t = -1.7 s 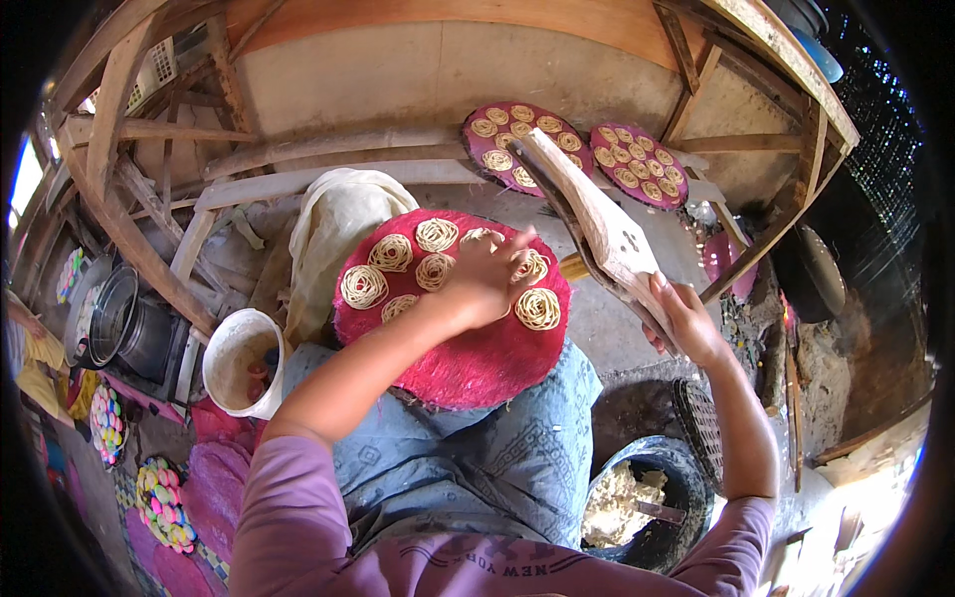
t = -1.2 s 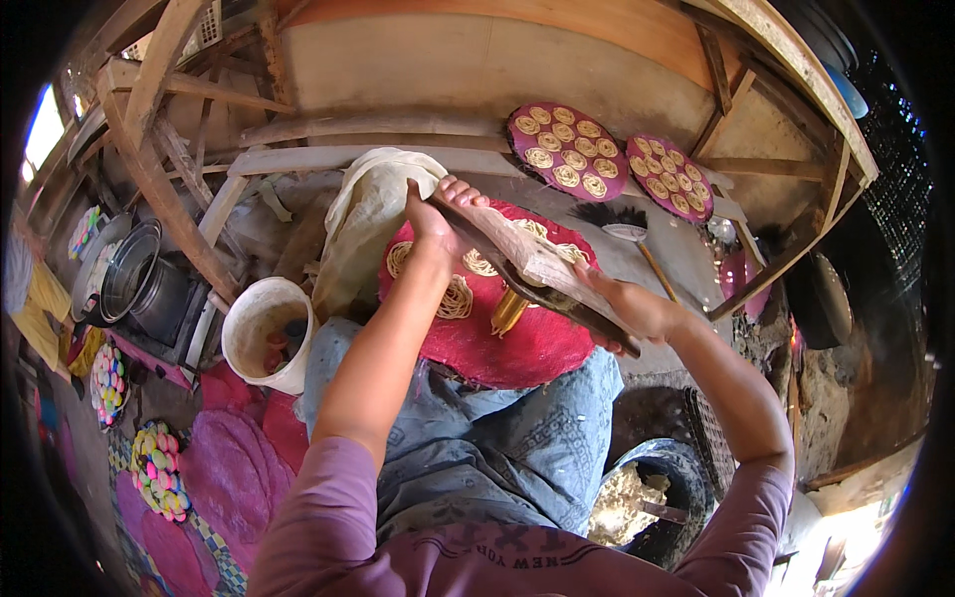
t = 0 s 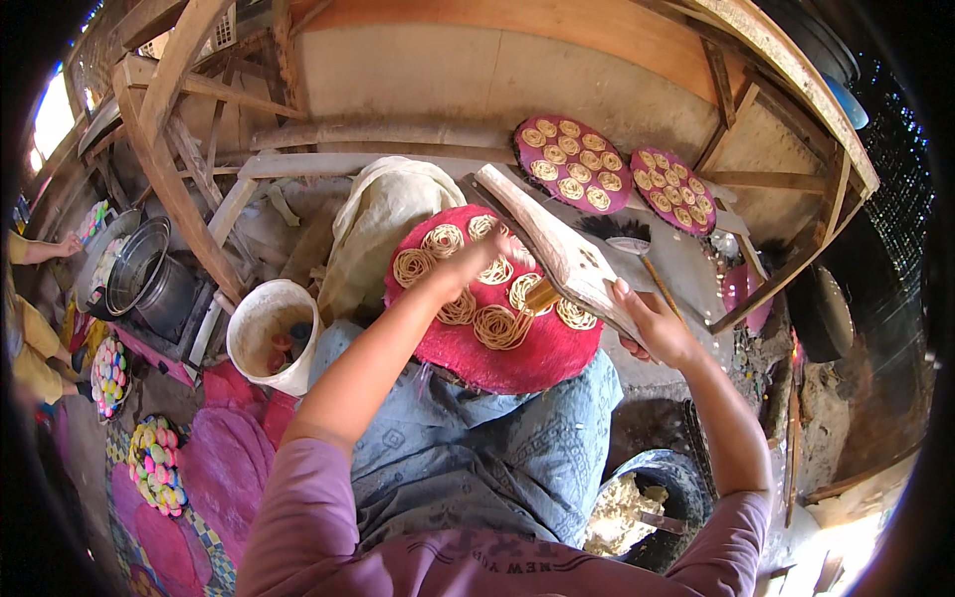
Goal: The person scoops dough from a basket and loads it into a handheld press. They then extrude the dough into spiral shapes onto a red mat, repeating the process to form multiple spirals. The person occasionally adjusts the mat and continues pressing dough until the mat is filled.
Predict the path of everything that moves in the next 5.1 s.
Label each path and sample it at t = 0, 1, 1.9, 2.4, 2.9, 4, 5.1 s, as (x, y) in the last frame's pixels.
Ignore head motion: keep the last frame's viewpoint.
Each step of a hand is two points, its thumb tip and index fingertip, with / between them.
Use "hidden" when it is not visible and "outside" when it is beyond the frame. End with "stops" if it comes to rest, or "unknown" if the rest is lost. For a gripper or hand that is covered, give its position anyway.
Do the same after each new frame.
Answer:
dark wooden press handle with brass barrel: (549, 287) (553, 271) (531, 356) (685, 376) (678, 376) (778, 515) (773, 483)
pale wooden press plunger: (567, 257) (571, 247) (568, 313) (728, 355) (725, 350) (797, 522) (794, 488)
left hand: (500, 209)/(521, 240) (498, 324)/(488, 287) (438, 417)/(415, 342) (504, 301)/(496, 304) (492, 289)/(493, 289) (624, 433)/(646, 456) (607, 442)/(638, 455)
right hand: (617, 279)/(606, 321) (620, 278)/(600, 304) (629, 369)/(577, 400) (685, 395)/(637, 409) (683, 394)/(635, 406) (754, 524)/(741, 510) (751, 493)/(735, 483)

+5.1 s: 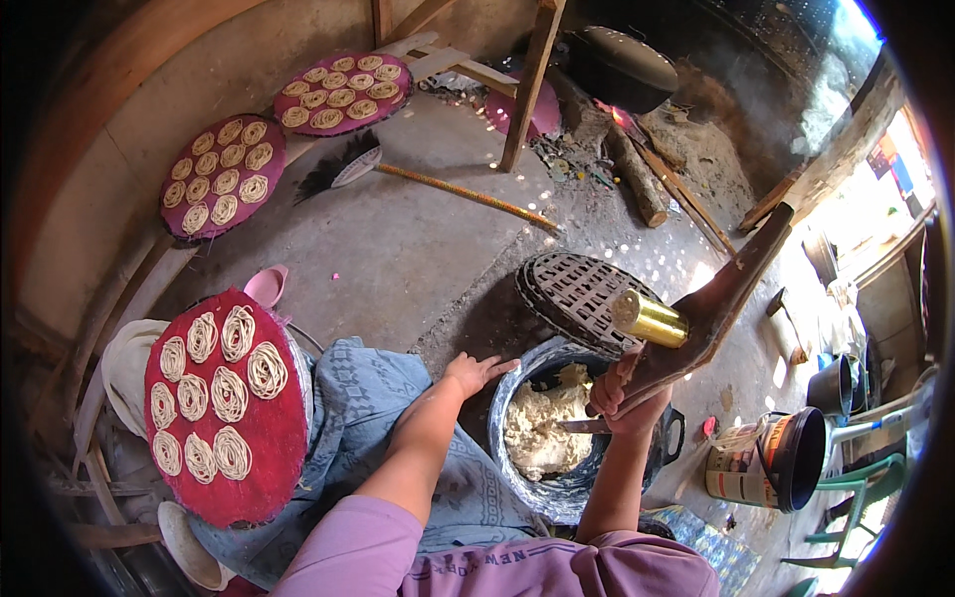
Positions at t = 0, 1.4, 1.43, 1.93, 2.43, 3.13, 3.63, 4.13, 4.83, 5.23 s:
dark wooden press handle with brass barrel: (683, 331) (268, 568) (263, 563) (134, 500) (166, 467) (165, 463) (166, 463) (165, 467) hidden hidden
pale wooden press plunger: (719, 321) (280, 594) (275, 595) (124, 512) (154, 477) stops
left hand: (479, 371)/(519, 360) (301, 579)/(278, 566) (275, 573)/(256, 560) (118, 484)/(118, 486) (157, 464)/(152, 466) (157, 462)/(150, 464) (157, 462)/(151, 463) (154, 460)/(149, 461) stops
right hand: (661, 360)/(627, 369) (280, 532)/(304, 510) (263, 511)/(281, 486) (278, 295)/(274, 288) (277, 301)/(278, 293) (254, 291)/(253, 287) (264, 294)/(261, 287) (244, 310)/(235, 317) (249, 343)/(243, 345) (236, 338)/(225, 345)

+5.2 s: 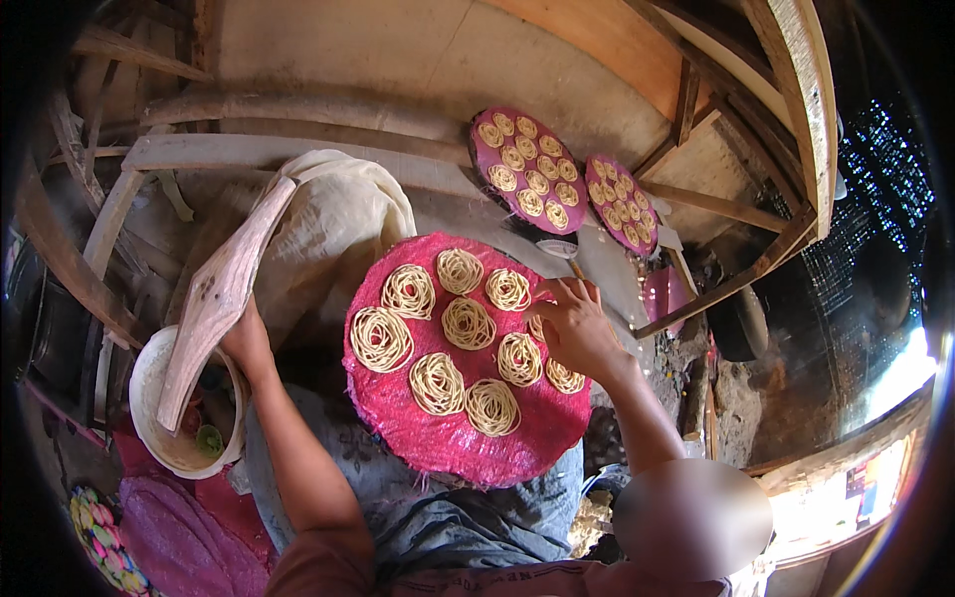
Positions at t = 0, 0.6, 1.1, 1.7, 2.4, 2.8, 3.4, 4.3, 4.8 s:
dark wooden press handle with brass barrel: hidden hidden (643, 551) (620, 469) (724, 391) (713, 408) (765, 369) hidden hidden
pale wooden press plunger: (219, 296) (281, 348) (645, 517) (677, 548) (691, 471) (680, 479) (644, 543) outside (165, 376)
narrow dough spatula: hidden hidden hidden (645, 534) (646, 535) (646, 536) (688, 509) (333, 510) (684, 474)
left hand: (240, 280)/(226, 273) (309, 340)/(291, 314) (644, 556)/(636, 560) (614, 488)/(614, 477) (729, 402)/(720, 391) (734, 406)/(721, 398) (770, 363)/(742, 401) unknown
right hand: (548, 323)/(526, 315) (631, 381)/(626, 314) (684, 518)/(655, 515) (732, 508)/(729, 504) (602, 502)/(604, 502) (637, 543)/(638, 544) (695, 499)/(698, 484) (406, 536)/(372, 504) (676, 505)/(669, 497)

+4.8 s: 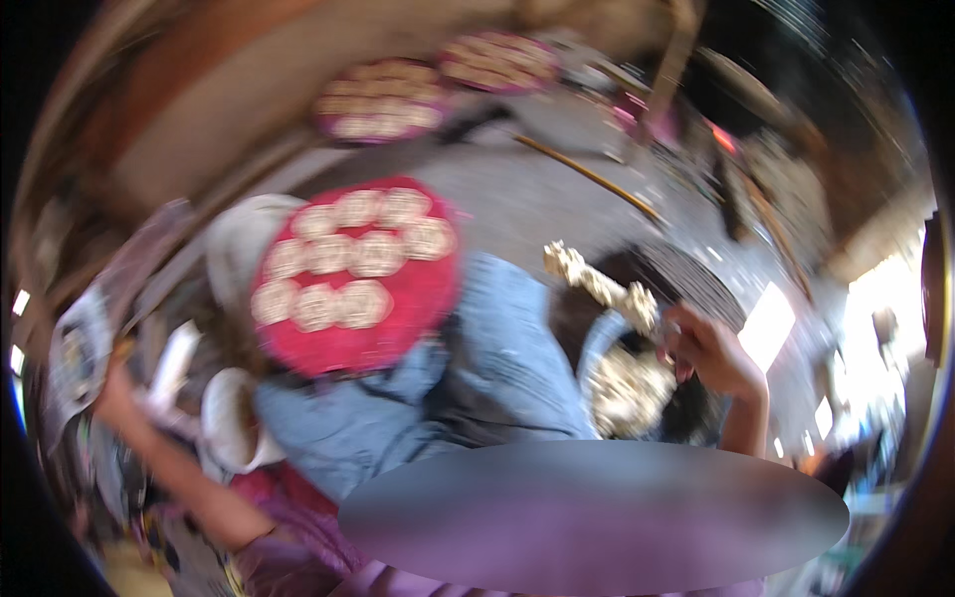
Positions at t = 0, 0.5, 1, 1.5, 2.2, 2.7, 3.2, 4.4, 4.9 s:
dark wooden press handle with brass barrel: (82, 340) (223, 165) (636, 227) (683, 265) (686, 224) (703, 281) (721, 223) (486, 139) (360, 306)
pale wooden press plunger: (167, 381) (285, 271) (526, 130) (584, 211) (564, 204) (589, 207) (608, 208) (590, 314) (535, 251)
narrow dough spatula: (612, 293) (678, 355) (664, 354) (762, 338) (813, 304) (766, 326) (757, 269) hidden hidden
scoop of pale dough: hidden hidden hidden (722, 308) (785, 313) (727, 305) (735, 251) hidden (382, 290)
left hand: (115, 306)/(98, 305) (260, 164)/(250, 130) (628, 205)/(629, 190) (687, 256)/(680, 249) (685, 223)/(682, 216) (705, 257)/(699, 256) (721, 221)/(724, 217) (499, 134)/(502, 149) (417, 313)/(389, 274)
right hand: (665, 336)/(656, 328) (682, 362)/(683, 363) (654, 378)/(653, 375) (762, 371)/(745, 362) (790, 367)/(799, 333) (754, 362)/(754, 331) (715, 341)/(743, 298) (654, 272)/(544, 291) (556, 290)/(525, 199)

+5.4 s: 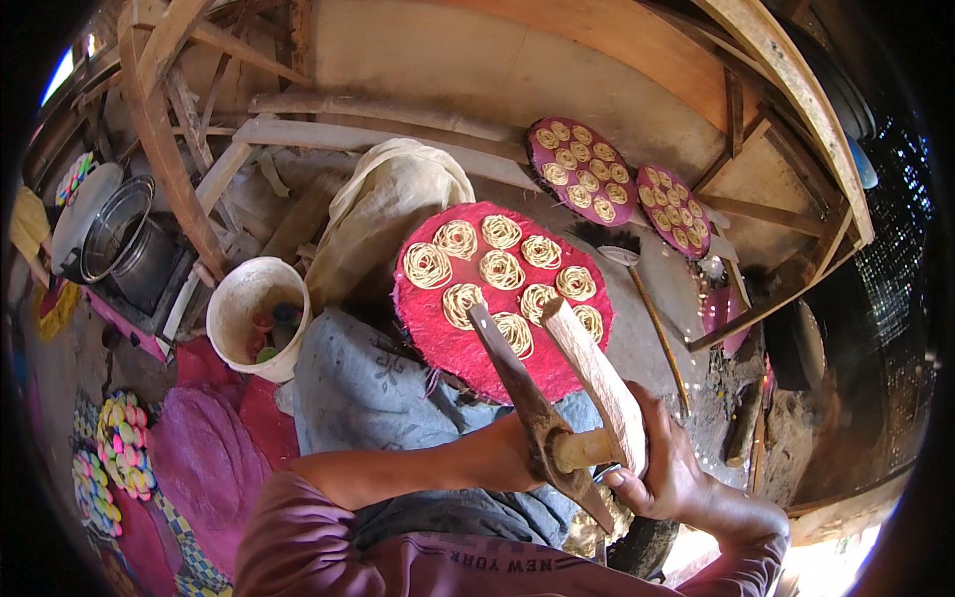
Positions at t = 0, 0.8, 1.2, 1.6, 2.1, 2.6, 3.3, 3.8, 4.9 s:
dark wooden press handle with brass barrel: (546, 440) (633, 339) (615, 334) (619, 334) (606, 341) (606, 337) (546, 288) (479, 305) (501, 318)
pale wooden press plunger: (612, 410) (705, 316) (662, 296) (665, 296) (649, 309) (641, 303) (615, 253) (509, 265) (529, 279)
left hand: (563, 475)/(581, 450) (620, 157)/(681, 194) (559, 193)/(608, 197) (555, 177)/(603, 184) (559, 192)/(596, 202) (544, 202)/(576, 206) (448, 82)/(535, 103) (355, 176)/(410, 172) (379, 173)/(417, 184)
right hand: (596, 482)/(630, 381) (739, 362)/(641, 397) (703, 330)/(652, 373) (710, 341)/(666, 375) (693, 359)/(651, 384) (655, 347)/(590, 353) (692, 295)/(600, 329) (572, 279)/(549, 315) (612, 282)/(544, 332)

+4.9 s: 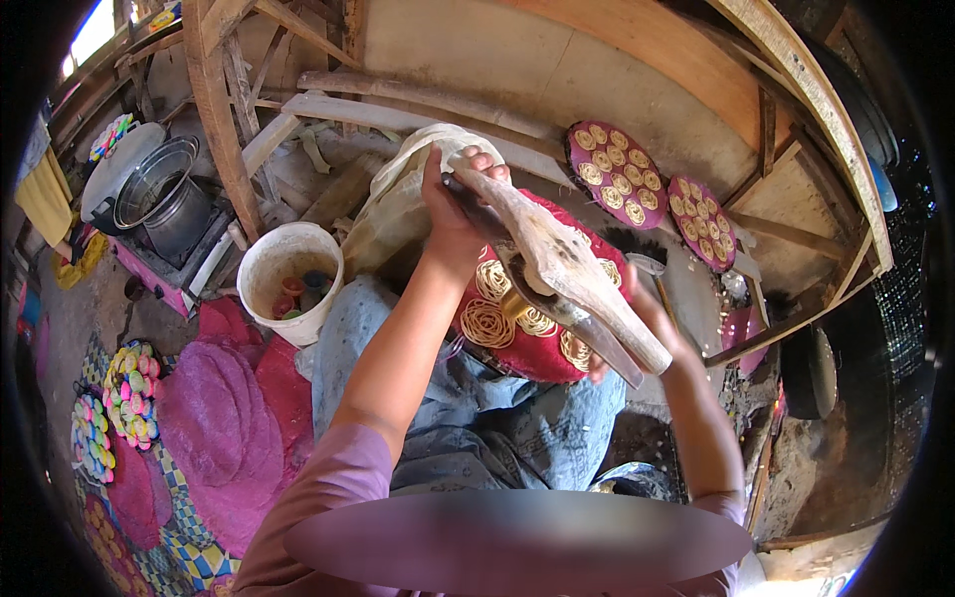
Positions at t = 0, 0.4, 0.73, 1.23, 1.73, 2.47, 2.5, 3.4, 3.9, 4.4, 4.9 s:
dark wooden press handle with brass barrel: (530, 291) (511, 287) (454, 295) (326, 314) (325, 322) (310, 309) (311, 308) (614, 329) (703, 330) (745, 359) (749, 352)
pale wooden press plunger: (560, 257) (538, 267) (372, 260) (354, 339) (360, 344) (344, 321) (344, 322) (404, 418) (732, 346) (740, 389) (745, 387)
round red mat with dough spirals: (534, 306) (534, 306) (534, 306) (534, 306) (550, 280) (508, 105) (506, 105) (489, 122) stops
left hand: (428, 146)/(463, 159) (397, 163)/(415, 171) (201, 154)/(208, 182) (149, 306)/(247, 341) (159, 324)/(265, 363) (190, 314)/(296, 352) (188, 313)/(291, 351) (142, 297)/(233, 333) (249, 427)/(223, 422) (266, 433)/(251, 431) (282, 407)/(276, 403)
right hand: (637, 267)/(569, 311) (565, 283)/(515, 296) (535, 311)/(509, 268) (564, 403)/(554, 400) (600, 390)/(595, 368) (556, 140)/(545, 134) (550, 139)/(539, 132) (475, 466)/(418, 412) (685, 411)/(649, 360) (714, 415)/(702, 342) (716, 423)/(709, 347)

